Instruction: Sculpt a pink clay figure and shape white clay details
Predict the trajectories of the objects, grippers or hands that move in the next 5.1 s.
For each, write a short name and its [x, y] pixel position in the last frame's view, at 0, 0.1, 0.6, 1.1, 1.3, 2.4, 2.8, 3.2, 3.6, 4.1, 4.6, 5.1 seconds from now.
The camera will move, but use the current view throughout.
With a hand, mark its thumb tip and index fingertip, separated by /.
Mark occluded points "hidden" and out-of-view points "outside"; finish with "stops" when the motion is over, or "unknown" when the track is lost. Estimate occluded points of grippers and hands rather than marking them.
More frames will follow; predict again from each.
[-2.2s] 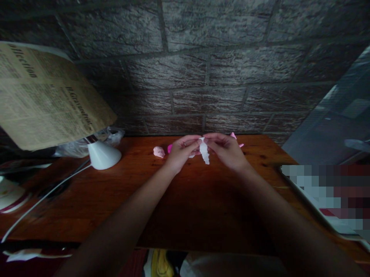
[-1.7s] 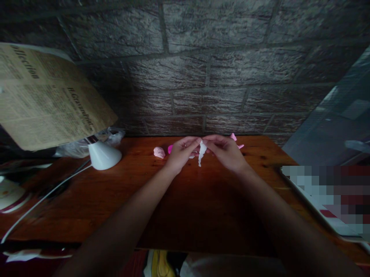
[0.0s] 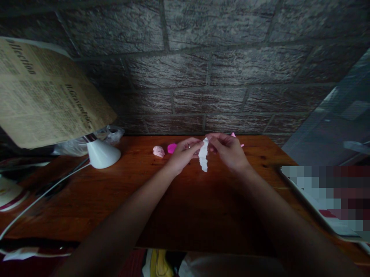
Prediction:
left hand: [204, 143]/[203, 144] [205, 143]/[205, 143] [206, 143]/[208, 144] [205, 142]/[208, 144] [203, 142]/[204, 142] [203, 138]/[203, 143] [202, 139]/[203, 141] [201, 139]/[202, 140] [202, 141]/[201, 140] [202, 141]/[201, 137] stops
right hand: [206, 135]/[204, 140] [206, 136]/[203, 138] [206, 138]/[204, 137] [204, 140]/[203, 137] [204, 141]/[203, 138] [202, 140]/[199, 139] [203, 140]/[200, 140] [202, 140]/[200, 140] [202, 142]/[201, 139] stops

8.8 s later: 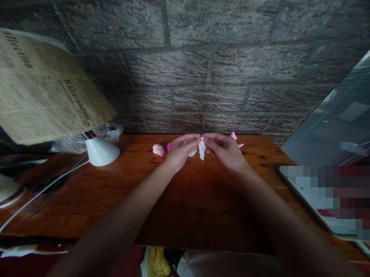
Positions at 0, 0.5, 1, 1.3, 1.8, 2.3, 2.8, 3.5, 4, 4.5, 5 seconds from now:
white clay piece: [202, 148] [205, 149] [205, 142] [205, 139] [206, 139] [204, 138] [208, 138] [207, 138] [203, 138] stops

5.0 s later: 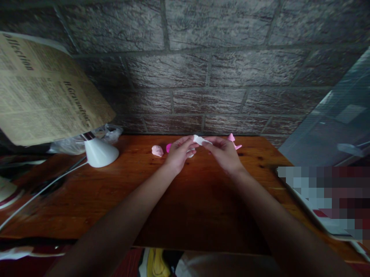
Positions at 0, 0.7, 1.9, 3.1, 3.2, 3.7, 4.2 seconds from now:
left hand: [196, 136]/[195, 139] [200, 141]/[196, 137] stops

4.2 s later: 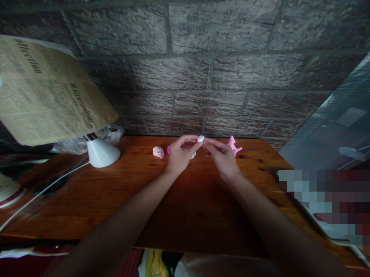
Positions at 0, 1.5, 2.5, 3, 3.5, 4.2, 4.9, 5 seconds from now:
white clay piece: [201, 139] [203, 142] [204, 145] [205, 144] [204, 144] [206, 145] stops
left hand: [202, 145]/[198, 139] [204, 147]/[204, 141] [205, 148]/[205, 142] [205, 149]/[206, 141] [205, 149]/[205, 143] [208, 150]/[208, 143] [206, 148]/[208, 145] [206, 147]/[207, 144]
right hand: [203, 142]/[201, 139] [205, 141]/[205, 142] [205, 139]/[205, 141] [204, 137]/[203, 143] stops

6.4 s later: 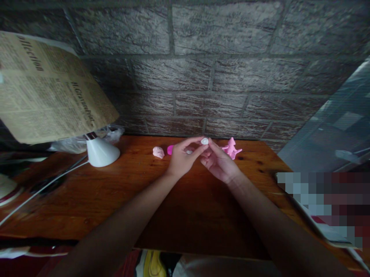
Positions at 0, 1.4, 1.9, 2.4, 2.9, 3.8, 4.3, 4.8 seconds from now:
left hand: [207, 147]/[205, 139] [202, 141]/[198, 138] [202, 139]/[198, 137] [201, 138]/[199, 139] [201, 139]/[200, 141] [201, 139]/[198, 139] [202, 142]/[198, 139] [204, 145]/[199, 140]
right hand: [205, 141]/[205, 142] [201, 145]/[202, 139] [200, 145]/[201, 138] [199, 146]/[199, 142] [198, 146]/[200, 143] [202, 146]/[199, 144] [201, 143]/[200, 142] [203, 143]/[202, 144]

